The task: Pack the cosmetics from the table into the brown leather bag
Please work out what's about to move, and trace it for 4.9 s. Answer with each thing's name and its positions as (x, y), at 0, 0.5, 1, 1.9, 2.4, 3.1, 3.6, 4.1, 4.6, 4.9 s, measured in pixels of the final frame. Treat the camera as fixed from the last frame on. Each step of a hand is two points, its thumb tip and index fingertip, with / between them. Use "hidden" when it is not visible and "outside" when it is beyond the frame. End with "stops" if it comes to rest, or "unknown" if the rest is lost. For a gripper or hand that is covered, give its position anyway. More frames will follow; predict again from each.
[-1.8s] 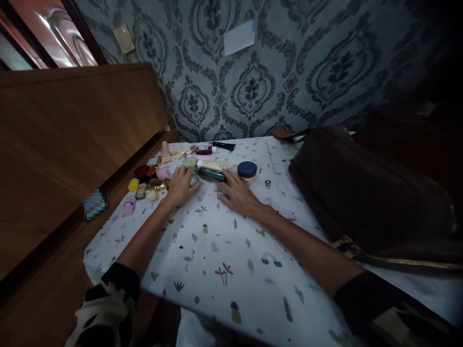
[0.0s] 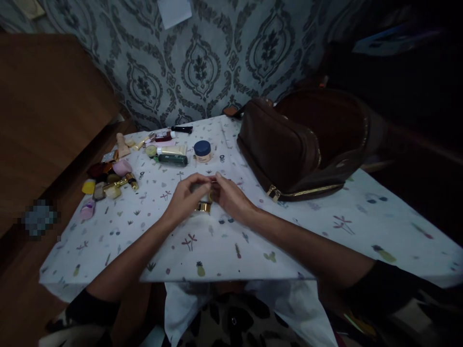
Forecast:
frosted jar with gold lid: (205, 202) (209, 192) (217, 189) (207, 180) (211, 181) (214, 190) (210, 189) (214, 193) (213, 189) (209, 188)
left hand: (210, 183)/(212, 183) (209, 179)/(214, 173) (214, 178)/(216, 176) (201, 166)/(208, 173) (214, 182)/(208, 172) (228, 207)/(230, 191) (222, 194)/(215, 176) (230, 204)/(218, 174) (219, 192)/(211, 174) (212, 181)/(209, 176)
right hand: (214, 171)/(207, 180) (210, 172)/(202, 181) (223, 172)/(222, 183) (213, 176)/(211, 168) (218, 170)/(214, 170) (214, 169)/(215, 191) (212, 172)/(213, 185) (217, 167)/(214, 198) (217, 166)/(212, 195) (214, 177)/(212, 184)

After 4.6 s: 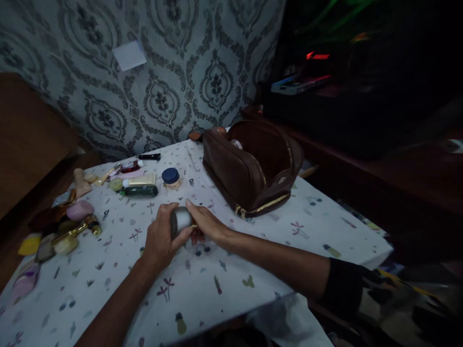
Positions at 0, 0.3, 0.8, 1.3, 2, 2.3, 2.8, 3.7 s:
frosted jar with gold lid: (182, 221) (178, 220) (173, 220) (177, 222) (188, 209) (193, 206) (192, 200) (205, 173)
left hand: (188, 223)/(179, 205) (179, 213)/(177, 206) (171, 200)/(177, 202) (181, 202)/(182, 215) unknown
right hand: (183, 196)/(183, 226) (181, 208)/(182, 215) (173, 243)/(167, 212) (173, 234)/(171, 205) (180, 213)/(192, 206) (184, 202)/(198, 202) (185, 207)/(191, 196) (202, 188)/(218, 152)

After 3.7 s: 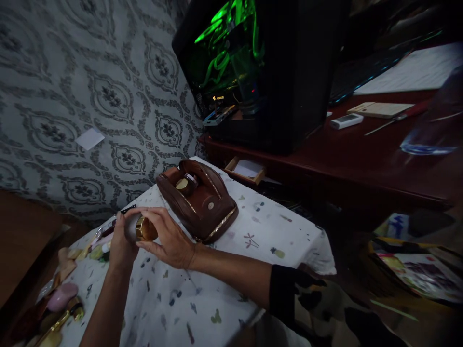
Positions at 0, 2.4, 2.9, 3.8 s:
frosted jar with gold lid: (140, 228) (160, 188) (171, 185) hidden
left hand: (123, 209)/(142, 210) (169, 202)/(169, 202) (167, 202)/(174, 207) (165, 203)/(168, 215)
right hand: (135, 245)/(139, 212) (159, 187)/(164, 176) (167, 178)/(175, 176) (186, 200)/(187, 184)

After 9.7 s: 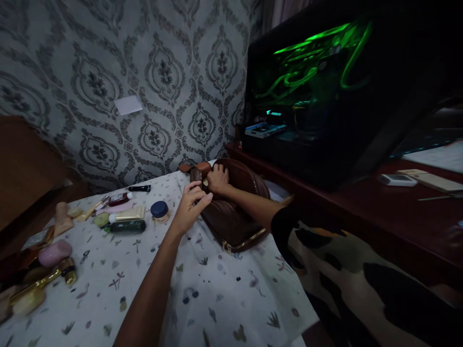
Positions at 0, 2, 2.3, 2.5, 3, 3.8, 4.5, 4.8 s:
left hand: (211, 193)/(207, 207) (211, 194)/(209, 206) (212, 193)/(207, 207) (212, 193)/(208, 207) (212, 193)/(208, 207) (211, 193)/(210, 205) (211, 193)/(215, 201) (212, 194)/(216, 199)

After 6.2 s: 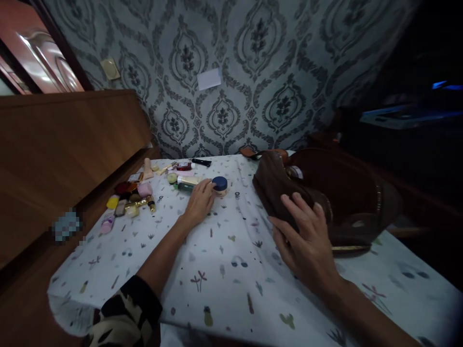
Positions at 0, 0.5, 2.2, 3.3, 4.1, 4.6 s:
small flat orange and white box: (136, 177) (136, 177) hidden hidden hidden (148, 179)
left hand: (213, 194)/(217, 184) (198, 197)/(196, 184) (143, 173)/(136, 172) (149, 170)/(143, 171) unknown
right hand: (276, 224)/(270, 221) (221, 231)/(215, 233) (210, 227)/(204, 229) stops

